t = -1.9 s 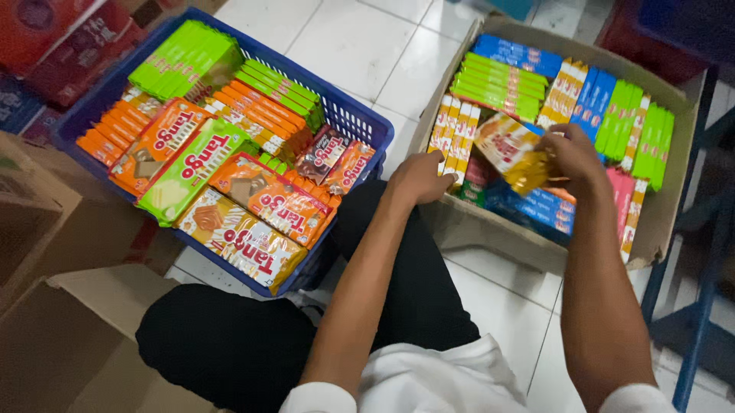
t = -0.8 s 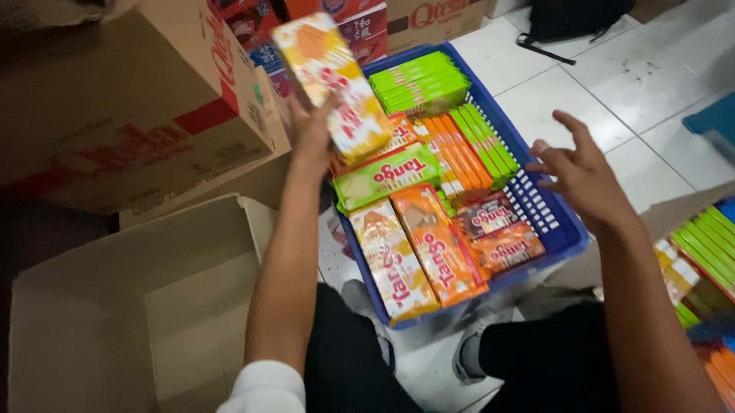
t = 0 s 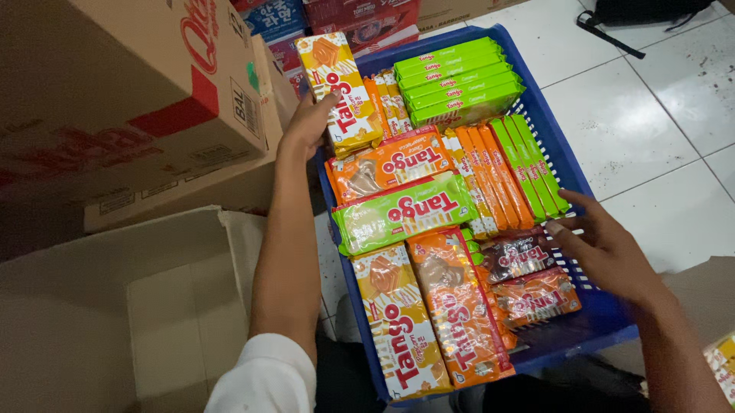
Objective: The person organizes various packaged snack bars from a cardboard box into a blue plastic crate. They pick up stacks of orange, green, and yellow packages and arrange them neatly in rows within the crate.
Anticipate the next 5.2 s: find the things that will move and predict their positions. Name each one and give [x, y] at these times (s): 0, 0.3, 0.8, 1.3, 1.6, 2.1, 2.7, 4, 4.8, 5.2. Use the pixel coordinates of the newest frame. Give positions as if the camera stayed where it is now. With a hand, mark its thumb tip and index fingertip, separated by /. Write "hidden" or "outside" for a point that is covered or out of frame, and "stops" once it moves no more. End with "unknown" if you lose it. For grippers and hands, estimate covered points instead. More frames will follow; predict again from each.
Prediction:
stack of yellow Tango wafer packs: [339, 92] [337, 88] [345, 83] [372, 86] [372, 100] [376, 99] [377, 104] [376, 104] [375, 100] [377, 87]
left hand: [338, 94]/[336, 93] [344, 83]/[295, 65] [382, 112]/[333, 65] [376, 132]/[373, 63] [354, 132]/[371, 69] [379, 136]/[377, 70] [383, 141]/[382, 73] [386, 138]/[381, 137] [374, 133]/[364, 77] [376, 119]/[369, 60]
right hand: [555, 230]/[557, 194] [557, 228]/[558, 195] [563, 229]/[564, 197] [568, 232]/[568, 198] [571, 231]/[572, 200] [571, 230]/[572, 201] [573, 232]/[574, 201] [551, 225]/[554, 194] [546, 223]/[548, 195] [563, 223]/[562, 194]

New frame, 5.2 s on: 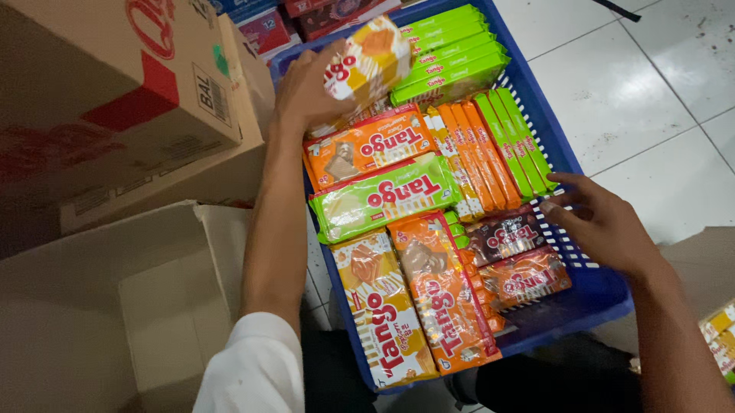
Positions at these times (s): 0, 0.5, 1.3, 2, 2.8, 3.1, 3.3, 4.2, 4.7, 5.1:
stack of yellow Tango wafer packs: [350, 71] [320, 67] [377, 48] [518, 101] [470, 139] [463, 153] [461, 154] [457, 145] stops
left hand: [352, 105]/[340, 42] [347, 82]/[310, 45] [392, 71]/outside [529, 150]/[523, 79] [465, 142]/[511, 129] [454, 144]/[496, 146] [468, 160]/[492, 147] [501, 186]/[481, 139] [668, 379]/[678, 352] outside/[653, 402]
right hand: [548, 207]/[548, 177] [544, 211]/[543, 180] [541, 202]/[544, 173] [607, 175]/[614, 154] [600, 175]/[608, 151] [600, 181]/[609, 149] [601, 182]/[609, 148] [639, 208]/[644, 177] outside outside/[714, 398]

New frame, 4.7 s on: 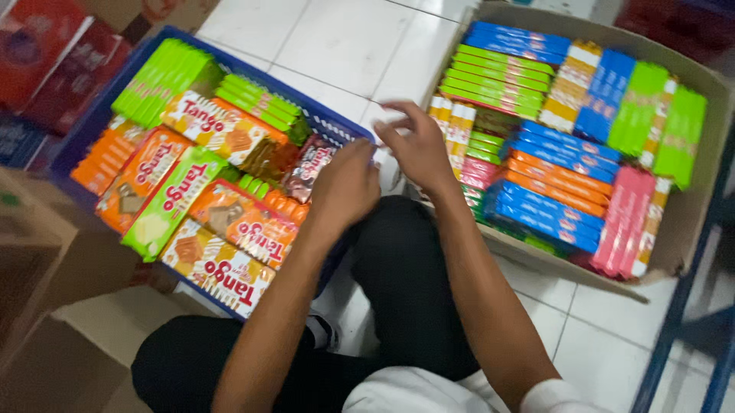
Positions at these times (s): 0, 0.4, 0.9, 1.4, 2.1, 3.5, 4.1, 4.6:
yellow Tango wafer pack: [463, 138] [463, 138] [471, 150] [479, 147] [227, 111] [300, 154] [324, 165] [309, 166]
left hand: [375, 168]/[378, 151] [418, 205]/[411, 190] [414, 201]/[405, 185] [416, 199]/[404, 185] [218, 98]/[224, 93] [304, 147]/[259, 134] [324, 175]/[315, 156] [320, 185]/[317, 166]
right hand: [375, 127]/[382, 108] [447, 184]/[463, 162] [456, 173]/[461, 151] [482, 160]/[482, 141] [254, 150]/[224, 84] [278, 91]/[271, 65] [279, 97]/[272, 70] [283, 96]/[276, 71]

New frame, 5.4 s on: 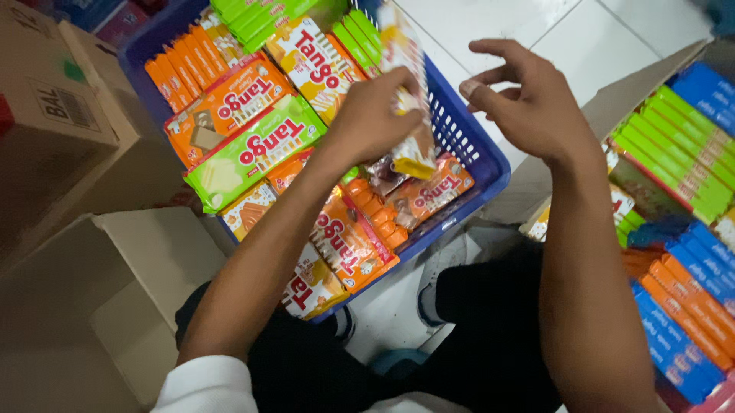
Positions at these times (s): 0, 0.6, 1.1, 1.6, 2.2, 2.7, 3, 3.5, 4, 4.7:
yellow Tango wafer pack: [407, 92] [320, 28] [378, 59] [378, 63] [372, 63] stops
yellow Tango wafer pack: [618, 204] [618, 204] [618, 204] [618, 204] [618, 204] [618, 204] [597, 241] [665, 245] [530, 136] [368, 29]
left hand: [420, 114]/[414, 98] [331, 40]/[313, 22] [397, 79]/[380, 42] [411, 94]/[395, 63] [456, 146]/[452, 109] [591, 295]/[598, 255] [582, 284]/[572, 245] [612, 267]/[597, 223] [556, 137]/[515, 119] [389, 7]/outside
right hand: [467, 90]/[470, 51] [460, 86]/[460, 51] [446, 84]/[447, 49] [454, 90]/[455, 48] [490, 73]/[499, 30] [593, 234]/[617, 223] [554, 240]/[615, 233] [629, 254]/[662, 232] [556, 195]/[627, 126] [474, 82]/[491, 63]

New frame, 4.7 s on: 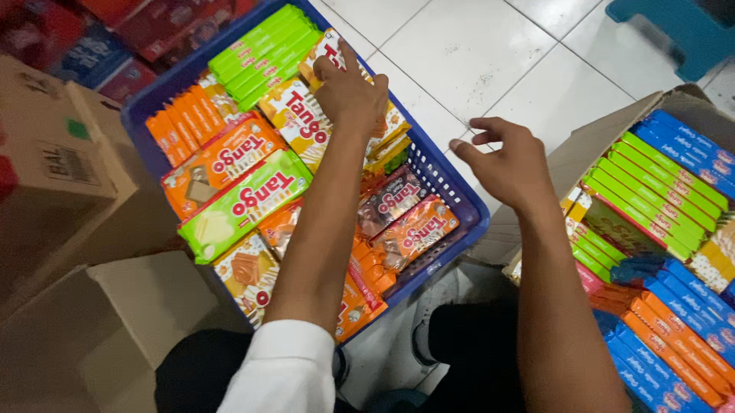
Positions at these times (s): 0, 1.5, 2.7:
yellow Tango wafer pack: [356, 92] [353, 110] [353, 110]
yellow Tango wafer pack: hidden [545, 238] [464, 176]
left hand: [374, 72]/[335, 42] [446, 275]/[462, 238] [451, 196]/[415, 146]
right hand: [453, 144]/[468, 125] [540, 251]/[556, 238] [504, 203]/[518, 150]

